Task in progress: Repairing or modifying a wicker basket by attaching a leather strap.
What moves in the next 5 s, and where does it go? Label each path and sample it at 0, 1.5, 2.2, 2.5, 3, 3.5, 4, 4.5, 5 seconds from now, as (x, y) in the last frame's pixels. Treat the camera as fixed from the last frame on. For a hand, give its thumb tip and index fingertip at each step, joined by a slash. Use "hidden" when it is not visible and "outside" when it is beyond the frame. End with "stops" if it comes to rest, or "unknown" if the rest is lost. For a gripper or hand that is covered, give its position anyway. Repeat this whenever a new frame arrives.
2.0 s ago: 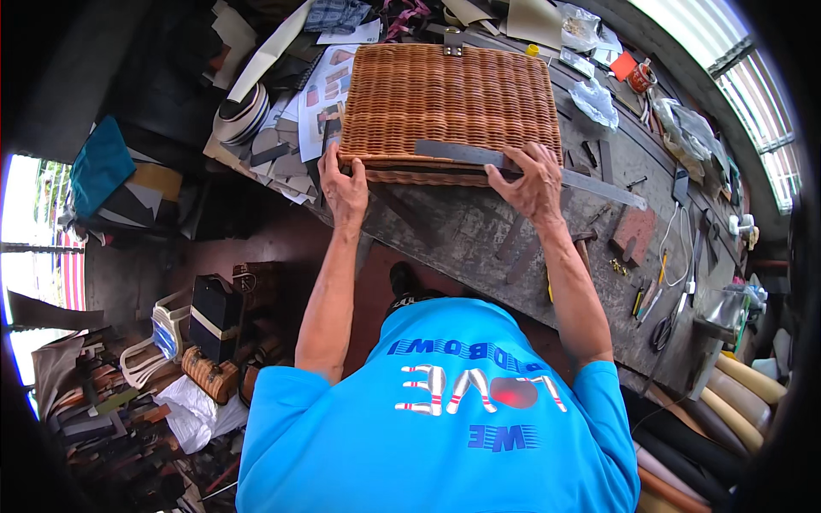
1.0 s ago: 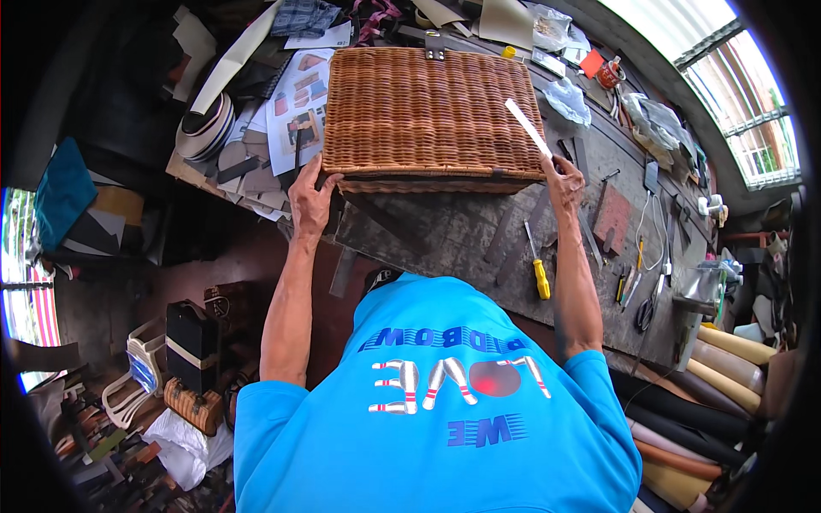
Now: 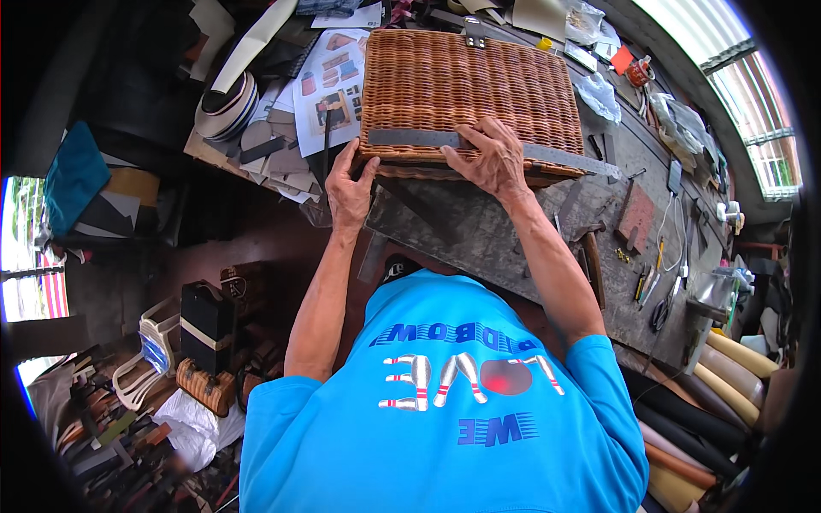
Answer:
long steel ruler: (498, 146) (486, 149) (513, 142) (622, 178) (612, 176) (610, 176) (612, 175) (541, 155) (496, 142)
left hand: (379, 158)/(359, 139) (398, 154)/(351, 131) (426, 155)/(357, 126) (417, 156)/(349, 129) (405, 156)/(352, 126) (394, 158)/(341, 132) (398, 161)/(346, 132) (419, 160)/(342, 132) (429, 161)/(349, 130)
right hand: (455, 148)/(467, 126) (436, 149)/(448, 124) (468, 138)/(482, 117) (595, 173)/(603, 157) (583, 178)/(588, 163) (580, 178)/(584, 162) (582, 177)/(589, 164) (496, 160)/(508, 139) (438, 151)/(447, 127)

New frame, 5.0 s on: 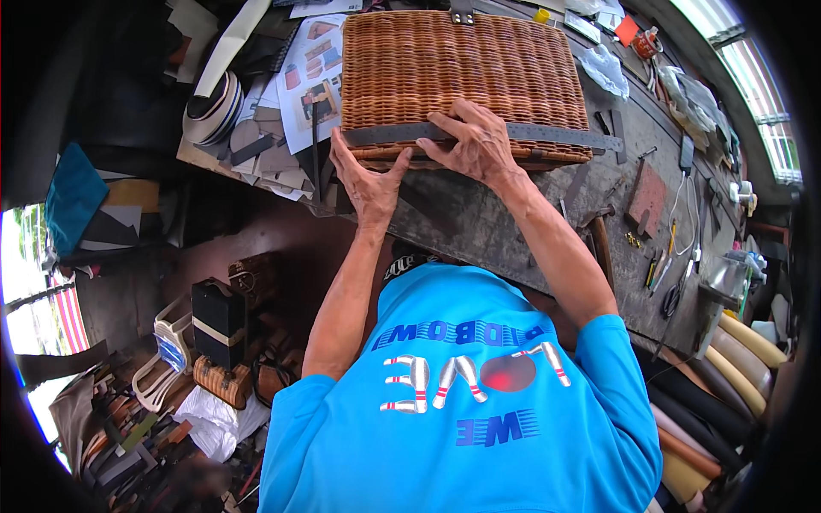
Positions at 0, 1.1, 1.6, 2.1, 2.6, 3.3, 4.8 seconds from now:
wicker basket: (464, 87) (466, 89) (459, 91) (461, 86) (447, 83) (445, 84) (433, 82)
long steel ruler: (490, 131) (619, 163) (628, 250) (610, 259) stops
yellow-handled screwdriver: (574, 241) (574, 241) (574, 241) (585, 243) (479, 158) (466, 147) (468, 156)
left hand: (419, 153)/(331, 127) (421, 152)/(339, 125) (388, 151)/(328, 119) (409, 154)/(334, 118) (420, 158)/(342, 122) (420, 162)/(342, 123) (424, 163)/(347, 124)
right hand: (428, 142)/(436, 115) (600, 149)/(615, 137) (605, 241)/(619, 233) (579, 253)/(585, 229) (516, 191)/(486, 160) (506, 179)/(483, 152) (502, 204)/(479, 155)

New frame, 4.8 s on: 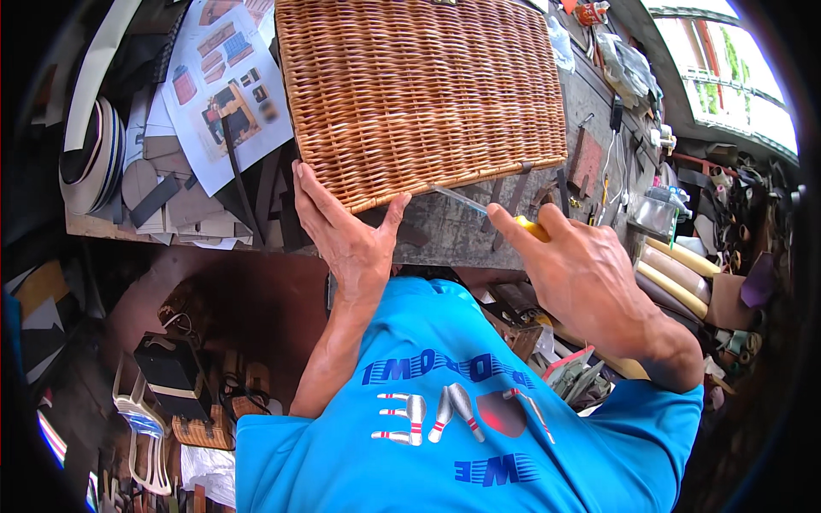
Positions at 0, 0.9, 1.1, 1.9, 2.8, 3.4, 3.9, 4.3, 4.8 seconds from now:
wicker basket: (421, 92) (421, 99) (424, 95) (424, 103) (435, 98) (445, 101) (439, 93) (438, 97) (436, 104)
yellow-handled screwdriver: (500, 215) (490, 194) (484, 190) (488, 196) (489, 194) (566, 211) (529, 206) stops
left hand: (412, 198)/(304, 163) (409, 196)/(305, 162) (408, 195)/(305, 163) (411, 199)/(309, 161) (407, 200)/(313, 161) (391, 197)/(298, 162) (393, 198)/(299, 164) (397, 199)/(302, 162) (401, 197)/(305, 162)
right hand: (539, 268)/(509, 211) (530, 231)/(491, 188) (524, 222)/(486, 188) (535, 224)/(493, 189) (516, 224)/(512, 209) (558, 221)/(562, 202) (483, 210)/(499, 195) (483, 220)/(485, 214) (434, 210)/(440, 189)

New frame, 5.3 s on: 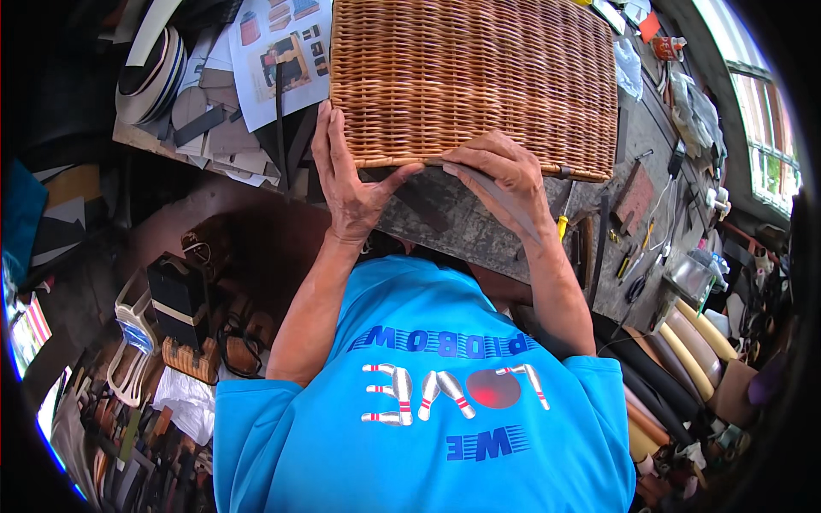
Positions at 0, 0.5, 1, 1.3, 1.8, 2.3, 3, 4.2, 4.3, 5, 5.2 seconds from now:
wicker basket: (473, 85) (470, 86) (467, 85) (462, 86) (470, 81) (476, 83) (478, 76) (479, 132) (475, 138) (460, 187) (459, 183)
short pointed brown leather strip: (494, 194) (489, 218) (476, 219) (451, 223) (466, 217) (453, 212) (446, 209) (425, 176) (423, 179) hidden hidden
right hand: (456, 166)/(458, 151) (454, 170)/(447, 154) (460, 183)/(450, 158) (455, 184)/(447, 158) (458, 180)/(447, 157) (451, 185)/(440, 155) (447, 179)/(441, 155) (449, 171)/(437, 156) (448, 171)/(436, 159) (562, 238)/(575, 232) (562, 234)/(576, 228)

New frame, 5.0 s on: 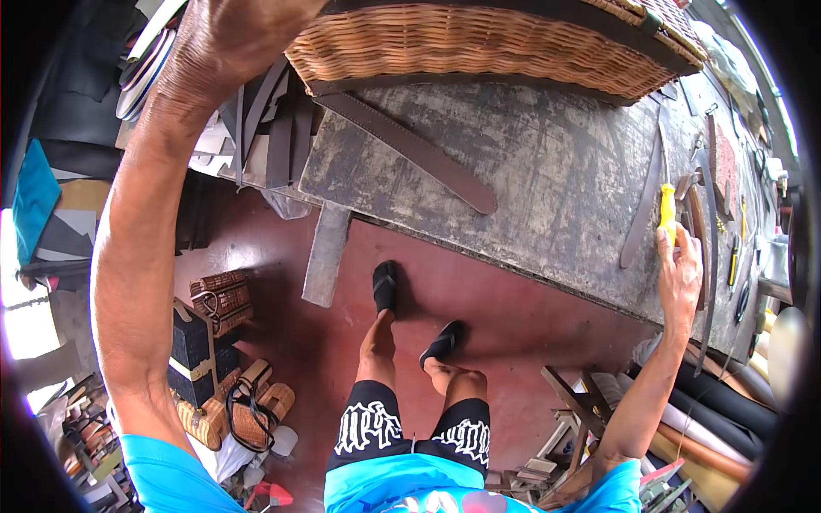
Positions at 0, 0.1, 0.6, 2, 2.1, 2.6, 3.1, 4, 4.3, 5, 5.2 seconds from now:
wicker basket: (488, 45) (485, 47) (482, 40) outside outside outside outside outside outside outside outside
yellow-handled screwdriver: (667, 199) (670, 198) (688, 211) (657, 217) (657, 216) (658, 220) (655, 225) (651, 210) (654, 213) (661, 216) (663, 217)
right hand: (667, 233)/(678, 224) (666, 228)/(678, 218) (683, 243)/(689, 237) (652, 239)/(668, 234) (652, 239)/(669, 233) (653, 242)/(669, 235) (651, 248)/(666, 240) (644, 236)/(663, 230) (645, 236)/(667, 227) (675, 44)/(661, 41) (673, 60)/(659, 48)

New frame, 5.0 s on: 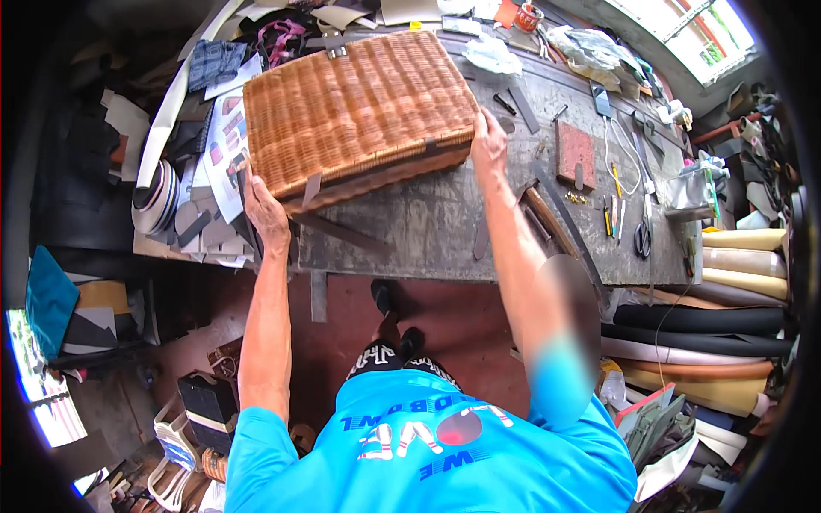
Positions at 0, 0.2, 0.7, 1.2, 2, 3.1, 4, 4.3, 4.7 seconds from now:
wicker basket: (359, 118) (360, 116) (356, 115) (360, 119) (349, 184) (352, 182) (350, 178) (353, 142) (353, 118)
left hand: (254, 179)/(250, 161) (253, 178)/(253, 162) (252, 173)/(257, 154) (264, 163)/(257, 151) (272, 138)/(278, 128) (250, 124)/(268, 114) (258, 126)/(275, 118) (258, 131)/(272, 119) (272, 146)/(281, 132)
right hand: (483, 111)/(481, 105) (485, 120)/(479, 112) (482, 121)/(482, 112) (485, 120)/(486, 112) (366, 158)/(361, 151) (369, 158)/(365, 153) (372, 155)/(367, 149) (368, 162)/(364, 153) (368, 175)/(360, 161)

